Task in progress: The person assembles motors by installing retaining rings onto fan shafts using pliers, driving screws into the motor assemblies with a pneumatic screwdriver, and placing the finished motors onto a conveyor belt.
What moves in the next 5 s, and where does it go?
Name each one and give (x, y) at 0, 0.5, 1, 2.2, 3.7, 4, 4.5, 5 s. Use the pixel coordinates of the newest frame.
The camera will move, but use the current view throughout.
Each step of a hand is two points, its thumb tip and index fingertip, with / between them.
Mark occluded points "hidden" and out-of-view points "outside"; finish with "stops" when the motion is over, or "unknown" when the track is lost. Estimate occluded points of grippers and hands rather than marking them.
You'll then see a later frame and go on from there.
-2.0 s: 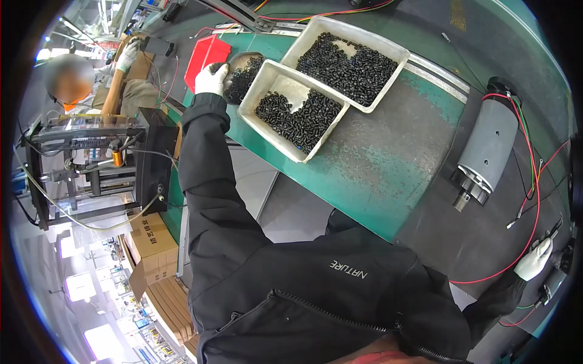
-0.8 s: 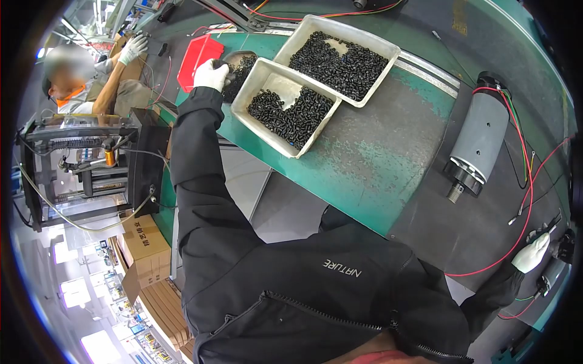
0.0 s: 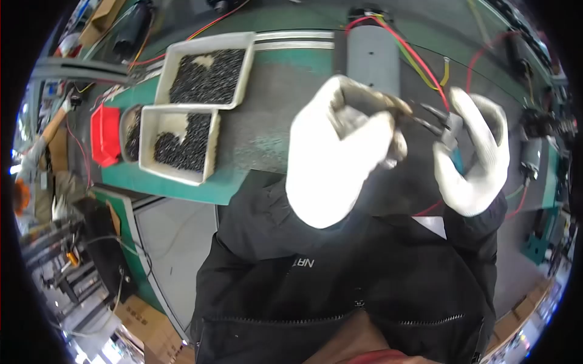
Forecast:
grey cylindrical motor with wires: (373, 55) (373, 55) (373, 55) (373, 55) (376, 72) (456, 107) (443, 176) (435, 180)
blue-handled ring pliers: (450, 132) (443, 129) (449, 126) (446, 116) (423, 38) (504, 129) (489, 199) (471, 107)
small black retaining ring: hidden (384, 103) (396, 102) (394, 91) (430, 9) (444, 38) (464, 178) (457, 183)
left hand: (387, 114)/(379, 102) (378, 110)/(370, 94) (390, 105)/(378, 90) (391, 96)/(382, 77) (366, 5)/(348, 18) (473, 165)/(461, 48) (440, 254)/(486, 178) (447, 258)/(468, 157)
right hand: (449, 147)/(453, 92) (456, 147)/(454, 93) (459, 142)/(456, 89) (471, 136)/(463, 80) (426, 61)/(415, 42) (490, 166)/(483, 119) (531, 206)/(529, 156) (458, 149)/(472, 127)

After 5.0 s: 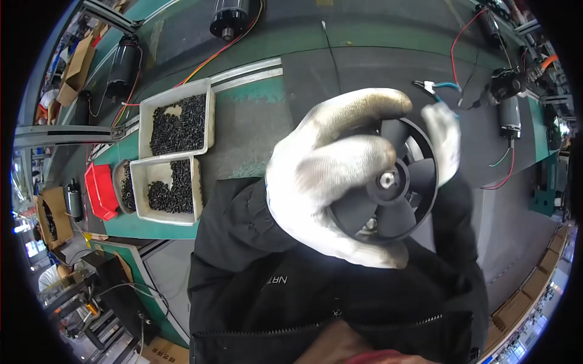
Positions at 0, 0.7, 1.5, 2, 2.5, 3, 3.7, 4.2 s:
grey cylindrical motor with wires: (384, 177) outside outside stops
grey cylindrical motor with wires: (230, 15) (230, 15) outside (259, 5) (306, 88) stops
black and grey pneumatic screwdriver: (508, 85) (508, 85) (508, 85) (508, 85) (508, 85) (508, 85) (506, 108) (460, 139)
left hand: (397, 250)/(392, 154) (304, 219)/(305, 212) (288, 101)/(264, 95) (375, 75)/(335, 59) (244, 208)/(233, 199) (177, 106)/(169, 97) (331, 127)/(347, 104) (346, 156)/(355, 161)
right hand: (422, 135)/(429, 111) outside (219, 26)/(225, 43) (274, 31)/(296, 31) (314, 163)/(329, 167) (528, 86)/(544, 93) unknown

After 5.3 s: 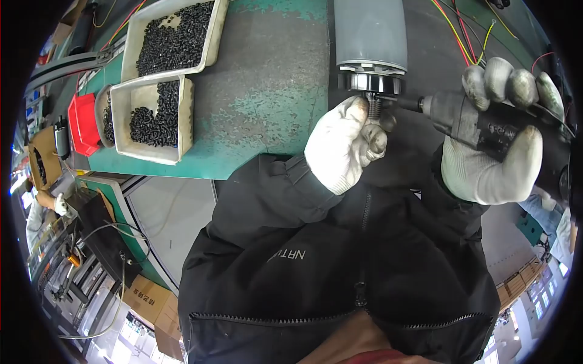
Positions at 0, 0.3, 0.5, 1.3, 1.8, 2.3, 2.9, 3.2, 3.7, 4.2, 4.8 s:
grey cylindrical motor with wires: (371, 36) (373, 40) (373, 38) (372, 25) (372, 25) (372, 25) (372, 25) (376, 33) (377, 35) (370, 20) (371, 20)
black and grey pneumatic screwdriver: (492, 127) (481, 123) (478, 117) (519, 146) (533, 159) (544, 200) (505, 168) (493, 128) (455, 118) (567, 163) hidden
left hand: (357, 101)/(378, 104) (368, 98)/(383, 108) (374, 102)/(385, 113) (137, 107)/(131, 100) (129, 109)/(120, 100) (402, 163)/(432, 144) (371, 116)/(386, 140) (367, 100)/(384, 108) (373, 103)/(388, 114) (376, 108)/(382, 109) (261, 150)/(246, 129)
right hand: (539, 155)/(547, 86) (519, 133)/(522, 72) (519, 110)/(514, 57) (544, 144)/(544, 118) (549, 148)/(554, 122) unknown

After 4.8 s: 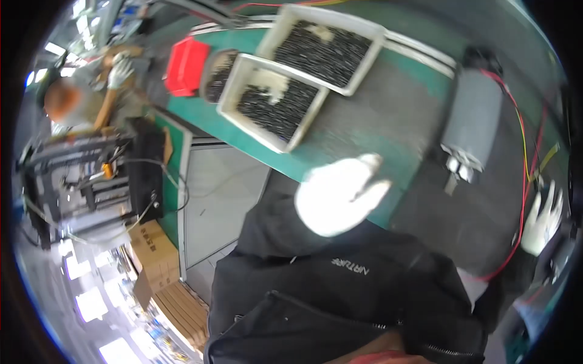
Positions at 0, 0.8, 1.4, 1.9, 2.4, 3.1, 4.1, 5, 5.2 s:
grey cylindrical motor with wires: (473, 116) (473, 116) (473, 116) (473, 116) (473, 116) (476, 123) (506, 212) (477, 256) (479, 259)
blue-handled ring pliers: hidden hidden (564, 231) (536, 231) (533, 213) (544, 128) (550, 267) (545, 216) (545, 218)
small black retaining ring: hidden hidden hidden (513, 201) (507, 184) (550, 99) (526, 224) (498, 273) (498, 278)
left hand: (376, 181)/(375, 161) (224, 65)/(219, 62) (238, 52)/(244, 35) (520, 209)/(529, 161) (502, 177)/(522, 151) (507, 67)/(476, 51) (487, 286)/(541, 227) (464, 312)/(527, 249) (451, 312)/(542, 234)
right hand: (544, 195)/(555, 180) (553, 213)/(556, 210) (553, 233)/(560, 212) (539, 244)/(555, 201) (539, 229)/(550, 183) (532, 146)/(527, 121) (543, 270)/(550, 236) (534, 222)/(550, 217) (534, 222)/(550, 217)

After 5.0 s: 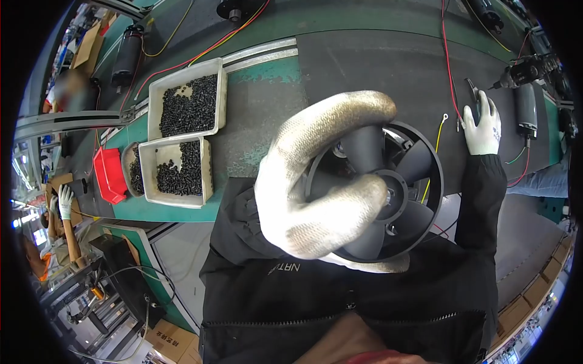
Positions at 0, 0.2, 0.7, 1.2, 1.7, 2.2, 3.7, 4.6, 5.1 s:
grey cylindrical motor with wires: (378, 189) (377, 191) (386, 186) (398, 184) (401, 183) (400, 182) outside stops
grey cylindrical motor with wires: (238, 6) (238, 6) (238, 6) (238, 6) (238, 6) (238, 6) outside (316, 12) (339, 70)
small black retaining ring: (388, 194) (389, 199) (393, 214) (400, 213) (400, 215) (392, 200) hidden hidden hidden
left hand: (402, 250)/(377, 149) (382, 258)/(366, 119) (384, 270)/(410, 93) (388, 270)/(423, 111) (383, 266)/(426, 104) (408, 243)/(379, 99) (278, 24)/(249, 15) (417, 232)/(414, 198) (179, 92)/(170, 86)
right hand: (471, 108)/(483, 92) (471, 109)/(483, 92) (423, 192)/(357, 85) (429, 172)/(358, 115) (424, 152)/(355, 100) (373, 185)/(381, 128) (258, 2)/outside (334, 61)/(353, 64) (419, 132)/(399, 117)

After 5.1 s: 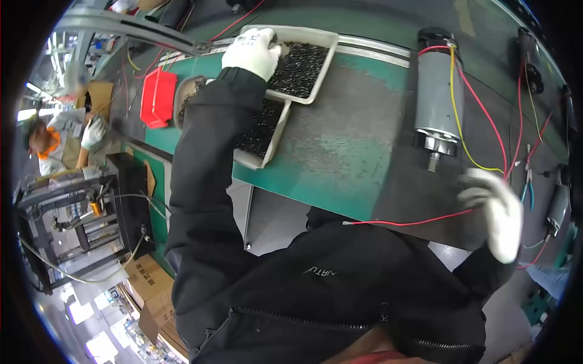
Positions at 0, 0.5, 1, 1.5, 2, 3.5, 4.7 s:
grey cylindrical motor with wires: (439, 94) (439, 94) (439, 94) (439, 94) (439, 94) (444, 102) (454, 135)
black and grey pneumatic screwdriver: hidden hidden (558, 236) (521, 223) (503, 202) (514, 180) (536, 246)
left hand: (279, 46)/(270, 36) (272, 39)/(264, 33) (463, 182)/(478, 175) (447, 199)/(448, 207) (436, 174)/(430, 205) (441, 166)/(434, 170) (444, 214)/(448, 190)

